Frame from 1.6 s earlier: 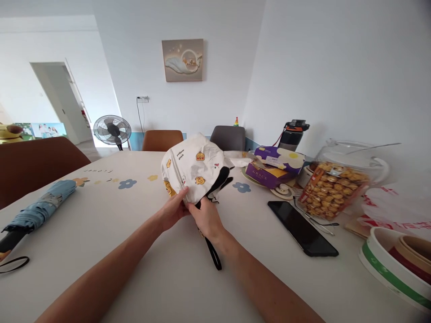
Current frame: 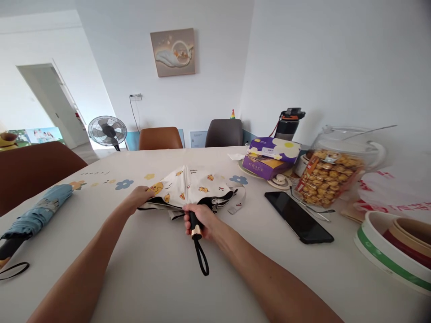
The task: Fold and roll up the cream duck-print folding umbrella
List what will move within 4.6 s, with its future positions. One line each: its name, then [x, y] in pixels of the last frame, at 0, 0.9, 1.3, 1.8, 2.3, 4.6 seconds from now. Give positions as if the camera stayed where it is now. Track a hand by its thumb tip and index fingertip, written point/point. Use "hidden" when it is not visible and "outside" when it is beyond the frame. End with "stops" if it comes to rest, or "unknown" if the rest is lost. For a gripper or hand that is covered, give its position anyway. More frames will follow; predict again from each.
right hand: [184, 209]/[186, 211] [183, 210]/[184, 211] [181, 211]/[183, 212] [180, 212]/[183, 213] [187, 196]/[184, 207] [189, 220]/[191, 216]

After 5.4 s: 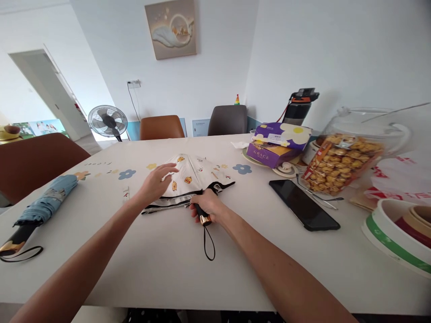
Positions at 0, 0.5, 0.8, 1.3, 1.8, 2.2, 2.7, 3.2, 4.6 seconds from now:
cream duck-print folding umbrella: [191, 182] [191, 182] [190, 183] [196, 165] [187, 166] [186, 167] [195, 169] [200, 172] [195, 176]
left hand: [170, 176]/[179, 172] [192, 179]/[198, 181] [192, 179]/[198, 180] [181, 165]/[183, 175] [187, 173]/[191, 168] [186, 173]/[191, 171] [188, 175]/[188, 178] [217, 169]/[224, 176] [198, 177]/[202, 170]
right hand: [190, 203]/[192, 204] [192, 184]/[192, 193] [193, 187]/[193, 194] [195, 182]/[198, 190] [190, 192]/[193, 198] [179, 195]/[186, 195] [188, 196]/[193, 198] [192, 194]/[197, 197] [189, 186]/[193, 192]

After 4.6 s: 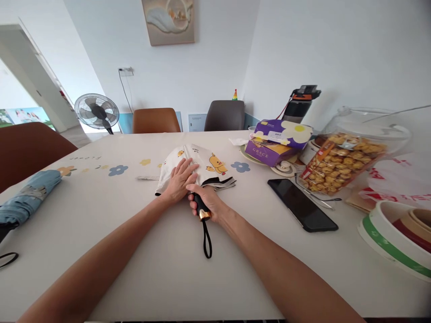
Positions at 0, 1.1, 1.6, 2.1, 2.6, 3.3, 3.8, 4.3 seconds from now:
cream duck-print folding umbrella: [193, 174] [188, 170] [186, 168] [180, 178] [191, 180] [196, 181] [190, 178] [190, 177]
left hand: [195, 175]/[199, 167] [158, 163]/[159, 166] [177, 154]/[182, 162] [177, 155]/[175, 157] [185, 158]/[182, 144] [205, 149]/[213, 148] [140, 185]/[146, 178] [139, 187]/[147, 179]
right hand: [186, 185]/[190, 191] [190, 177]/[192, 188] [181, 188]/[184, 198] [169, 211]/[171, 211] [176, 202]/[183, 205] [180, 199]/[185, 201] [179, 192]/[185, 195] [197, 173]/[187, 191]

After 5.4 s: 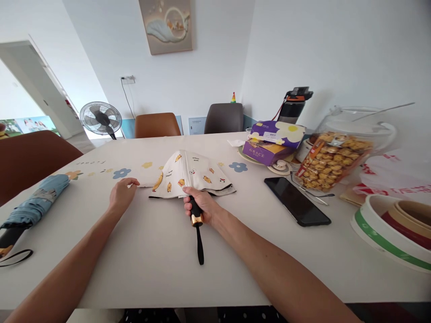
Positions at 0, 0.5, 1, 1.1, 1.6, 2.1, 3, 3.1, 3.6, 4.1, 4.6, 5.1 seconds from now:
left hand: [135, 186]/[139, 186] [182, 173]/[187, 167] [200, 170]/[202, 167] [215, 177]/[221, 178] [220, 174]/[223, 178] [151, 160]/[153, 155] [137, 181]/[141, 177] [148, 177]/[152, 174] [219, 182]/[226, 183] [216, 162]/[220, 163] [159, 161]/[160, 160] [150, 174]/[149, 170]

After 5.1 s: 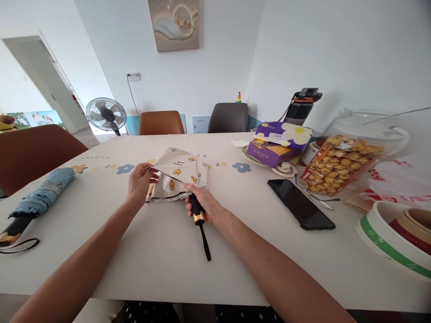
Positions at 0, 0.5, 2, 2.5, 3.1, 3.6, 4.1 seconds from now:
cream duck-print folding umbrella: [185, 177] [187, 174] [192, 164] [183, 174] [187, 172] [189, 173] [188, 176]
left hand: [154, 170]/[153, 167] [146, 178]/[151, 174] [183, 156]/[178, 151] [181, 155]/[180, 158] [170, 154]/[194, 161] [189, 165]/[186, 169] [187, 163]/[187, 165]
right hand: [184, 183]/[188, 191] [192, 179]/[194, 189] [184, 192]/[191, 191] [178, 201]/[183, 203] [177, 190]/[183, 195] [180, 198]/[187, 199] [174, 203]/[176, 203]

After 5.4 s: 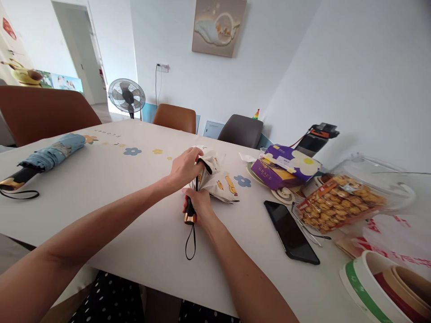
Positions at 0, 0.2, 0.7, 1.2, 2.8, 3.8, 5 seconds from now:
cream duck-print folding umbrella: [203, 179] [203, 176] [200, 173] [202, 168] [183, 176] [186, 184] [184, 187]
left hand: [199, 162]/[203, 157] [182, 154]/[182, 153] [163, 167]/[161, 170] [164, 167]/[165, 161] [176, 148]/[174, 146] [211, 183]/[216, 185] [204, 187]/[209, 183]
right hand: [183, 190]/[187, 196] [184, 189]/[188, 194] [198, 173]/[196, 185] [191, 185]/[195, 192] [165, 200]/[172, 207] [168, 198]/[172, 202] [169, 198]/[173, 203]

